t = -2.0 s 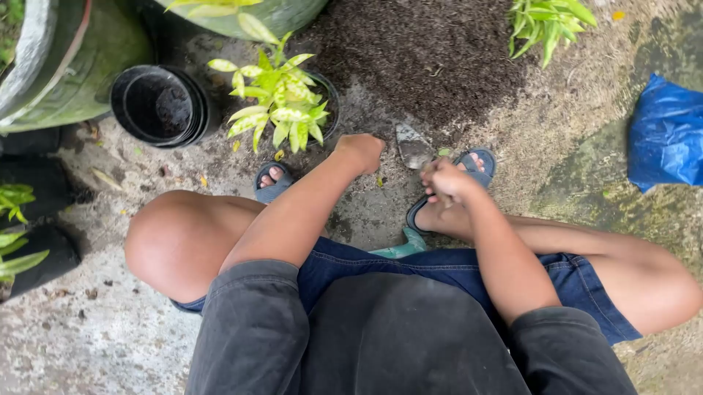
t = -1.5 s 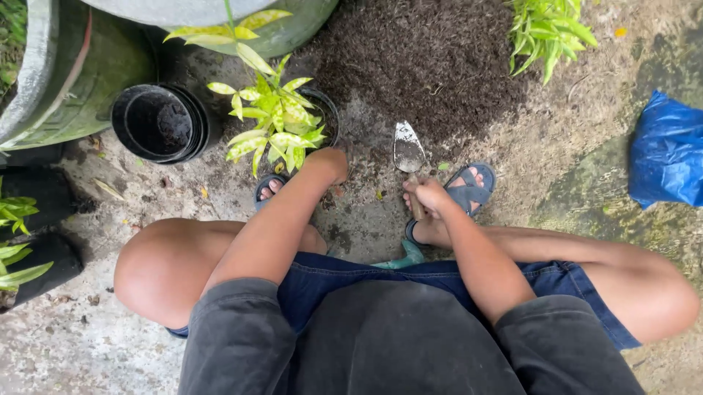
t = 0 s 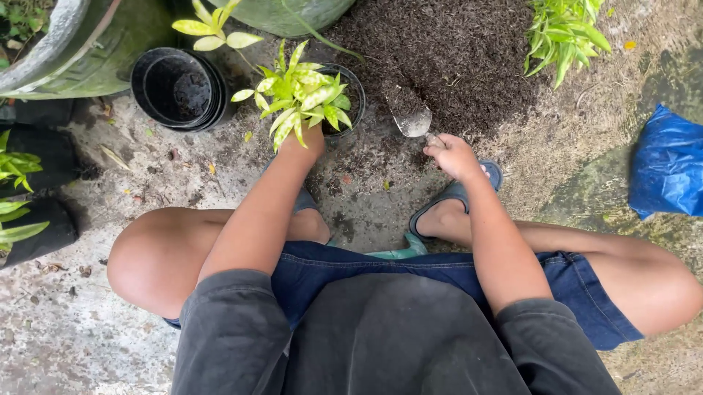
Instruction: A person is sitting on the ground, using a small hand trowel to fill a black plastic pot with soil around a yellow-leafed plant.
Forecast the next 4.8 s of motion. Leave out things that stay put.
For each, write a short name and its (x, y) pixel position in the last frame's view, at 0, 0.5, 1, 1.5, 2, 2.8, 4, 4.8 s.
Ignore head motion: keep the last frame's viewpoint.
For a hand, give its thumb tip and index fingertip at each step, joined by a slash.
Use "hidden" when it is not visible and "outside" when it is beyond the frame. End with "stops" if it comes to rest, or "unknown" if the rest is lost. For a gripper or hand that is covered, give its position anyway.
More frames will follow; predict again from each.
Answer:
small metal hand trowel: (412, 118) (377, 142) (345, 148) (342, 150) (336, 141) (330, 141) (403, 110) (384, 123)
yellow-leafed speckled plant: (299, 94) (312, 83) (317, 84) (317, 85) (318, 84) (315, 84) (304, 98) (304, 98)
left hand: (319, 134)/(319, 131) (306, 117)/(323, 103) (309, 120)/(321, 103) (309, 117)/(317, 107) (312, 107)/(317, 105) (322, 111)/(329, 100) (340, 172)/(345, 169) (354, 168)/(357, 167)
right hand: (428, 150)/(432, 153) (404, 162)/(404, 158) (362, 157)/(370, 151) (361, 147)/(367, 148) (355, 137)/(365, 134) (345, 139)/(356, 136) (430, 126)/(438, 126) (385, 147)/(398, 144)

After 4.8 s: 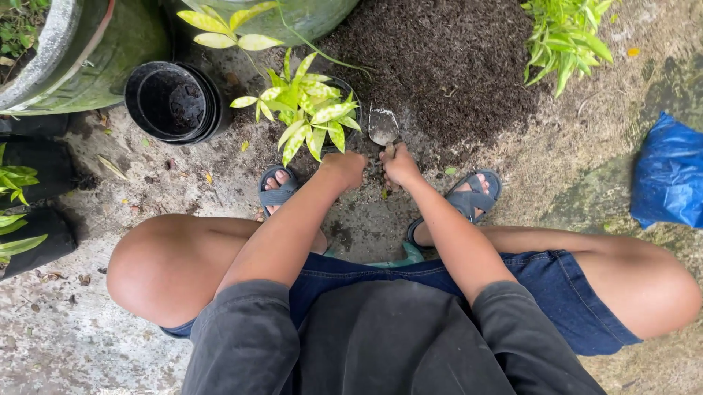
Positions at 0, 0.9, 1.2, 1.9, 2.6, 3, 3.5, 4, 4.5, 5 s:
small metal hand trowel: (383, 129) (413, 123) (381, 127) (381, 121) (373, 121) (367, 114) (363, 102) (365, 101) (422, 100) (403, 156)
yellow-leafed speckled plant: (302, 106) (299, 86) (295, 87) (297, 91) (310, 82) (307, 89) (298, 98) (302, 98) stops
left hand: (353, 174)/(356, 173) (324, 107)/(326, 98) (311, 104)/(319, 108) (316, 114)/(323, 109) (313, 130)/(322, 122) (323, 112)/(325, 98) (326, 118)/(325, 118) (321, 124)/(323, 113) (345, 153)/(335, 153) (385, 163)/(382, 159)
right hand: (385, 153)/(397, 150) (429, 154)/(434, 144) (409, 152)/(407, 143) (406, 150)/(399, 136) (401, 140)/(392, 132) (390, 127)/(387, 123) (394, 112)/(399, 109) (392, 112)/(395, 106) (455, 129)/(455, 116) (408, 180)/(421, 179)

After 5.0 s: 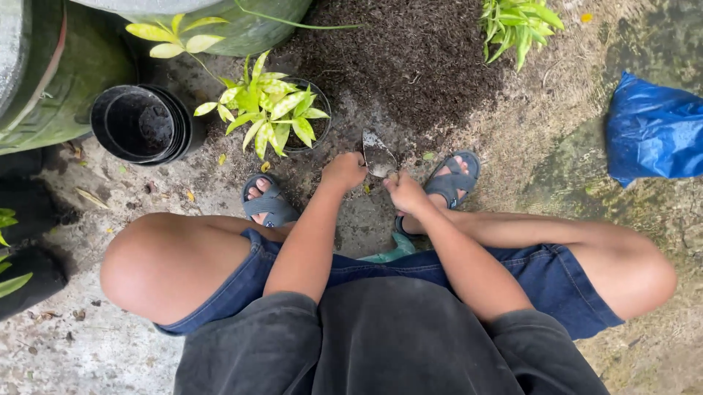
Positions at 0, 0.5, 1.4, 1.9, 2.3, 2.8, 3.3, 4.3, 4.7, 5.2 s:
small metal hand trowel: (379, 158) (365, 116) (371, 137) (378, 152) (344, 163) (305, 171) (310, 165) (298, 168) (306, 161) (302, 161)
yellow-leafed speckled plant: (267, 106) (267, 106) (276, 105) (288, 107) (292, 104) (294, 106) (284, 113) (280, 125) (275, 125) (258, 134)
left hand: (362, 168)/(359, 164) (323, 163)/(315, 168) (285, 114)/(274, 121) (296, 111)/(279, 105) (293, 107)/(285, 109) (283, 111)/(284, 111) (291, 109)/(287, 111) (289, 117)/(285, 109) stops
right hand: (387, 181)/(400, 179) (370, 139)/(385, 135) (393, 161)/(398, 152) (411, 176)/(410, 162) (379, 181)/(380, 171) (320, 176)/(327, 186) (327, 162)/(327, 172) (309, 164)/(321, 174) (327, 168)/(336, 162) (320, 173)/(329, 171)

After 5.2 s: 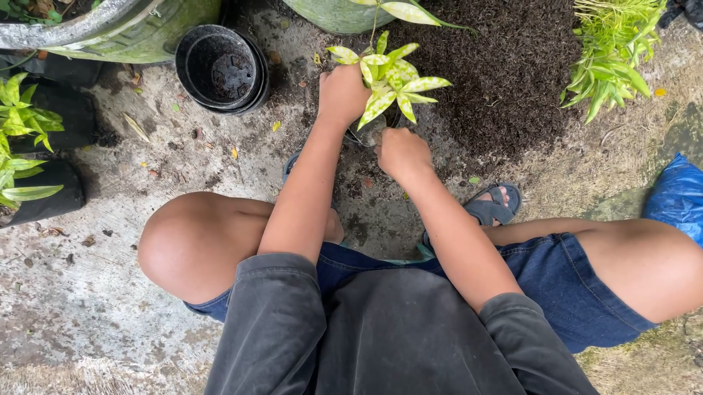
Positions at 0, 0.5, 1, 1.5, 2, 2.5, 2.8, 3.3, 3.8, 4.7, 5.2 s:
small metal hand trowel: (370, 132) (389, 136) (436, 147) (406, 122) (373, 95) (423, 105) (433, 113) (428, 113) (398, 143) (344, 139) (346, 134)
yellow-leafed speckled plant: (390, 79) (361, 90) (356, 84) (356, 84) (356, 84) (356, 84) (356, 84) (346, 93) (350, 93) (334, 94) (339, 91)
left hand: (363, 88)/(364, 82) (331, 88)/(330, 78) (329, 116)/(320, 113) (304, 125)/(297, 121) (375, 171)/(378, 166) (351, 149)/(341, 151) (330, 133)/(321, 142) (322, 126)/(320, 112) (312, 106)/(319, 100) (324, 101)/(332, 110) (331, 98)/(344, 106)
right hand: (385, 148)/(393, 149) (402, 150)/(403, 137) (466, 159)/(467, 152) (423, 136)/(427, 141) (389, 103)/(382, 114) (429, 122)/(440, 120) (437, 138)/(445, 129) (446, 143)/(448, 128) (426, 159)/(422, 146) (358, 138)/(356, 144) (359, 133)/(358, 137)

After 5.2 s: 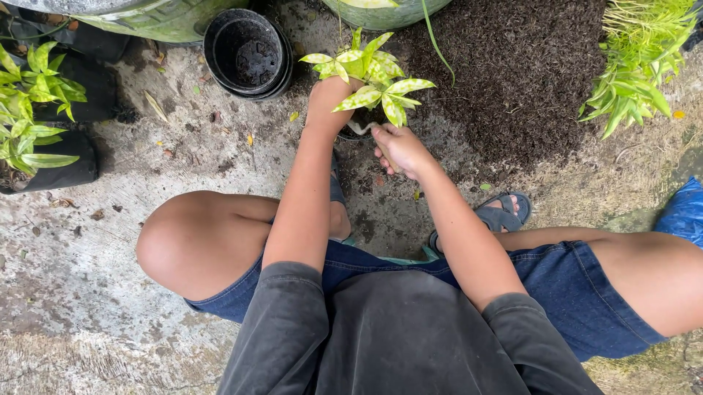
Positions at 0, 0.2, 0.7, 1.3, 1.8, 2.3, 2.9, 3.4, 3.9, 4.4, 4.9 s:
small metal hand trowel: (361, 127) (357, 130) (362, 133) (362, 131) (369, 125) (372, 131) (387, 132) (398, 140) (450, 118) (433, 153) (445, 125)
yellow-leafed speckled plant: (370, 77) (369, 76) (371, 79) (369, 75) (367, 74) (368, 75) (358, 88) (351, 89) stops
left hand: (350, 89)/(362, 99) (351, 92)/(366, 96) (352, 93)/(364, 100) (349, 94)/(361, 96) (352, 95)/(362, 93) (351, 98)/(360, 96) (320, 97)/(316, 91) (320, 113)/(319, 110) (383, 162)/(385, 159) (403, 138)/(402, 141) (411, 144)/(415, 145)
right hand: (374, 128)/(372, 132) (371, 131)/(370, 135) (375, 131)/(375, 136) (374, 148)/(371, 132) (390, 145)/(378, 131) (388, 150)/(377, 133) (393, 147)/(387, 132) (412, 149)/(407, 134) (473, 143)/(475, 143) (443, 178)/(444, 176) (446, 149)/(455, 151)

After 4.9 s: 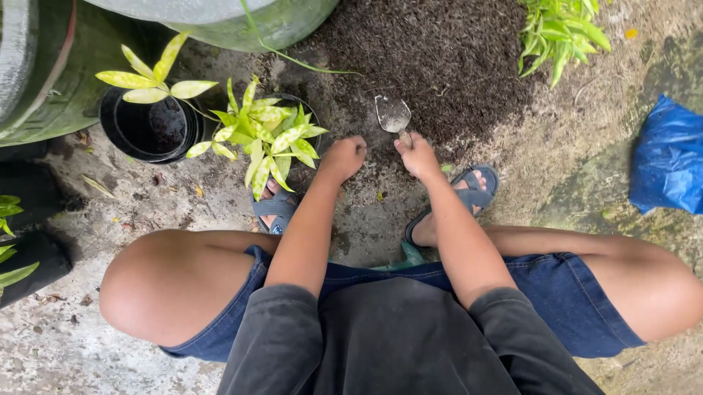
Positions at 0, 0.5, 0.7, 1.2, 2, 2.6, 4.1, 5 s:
small metal hand trowel: (393, 115) (387, 103) (384, 100) (392, 125) (330, 162) (337, 147) (340, 167) (336, 151)
yellow-leafed speckled plant: (260, 132) (256, 126) (245, 122) (232, 151) (243, 137) (268, 120) (236, 133) (234, 146)
left hand: (358, 150)/(364, 148) (323, 136)/(312, 136) (295, 147)/(293, 124) (265, 173)/(276, 144) (266, 157)/(287, 137) (274, 137)/(278, 126) (280, 120)/(280, 119) (282, 128)/(292, 140)
right hand: (400, 140)/(412, 137) (388, 127)/(397, 122) (393, 133)/(399, 129) (421, 160)/(425, 153) (348, 193)/(354, 179) (349, 186)/(347, 169) (369, 202)/(368, 184) (358, 184)/(361, 171)

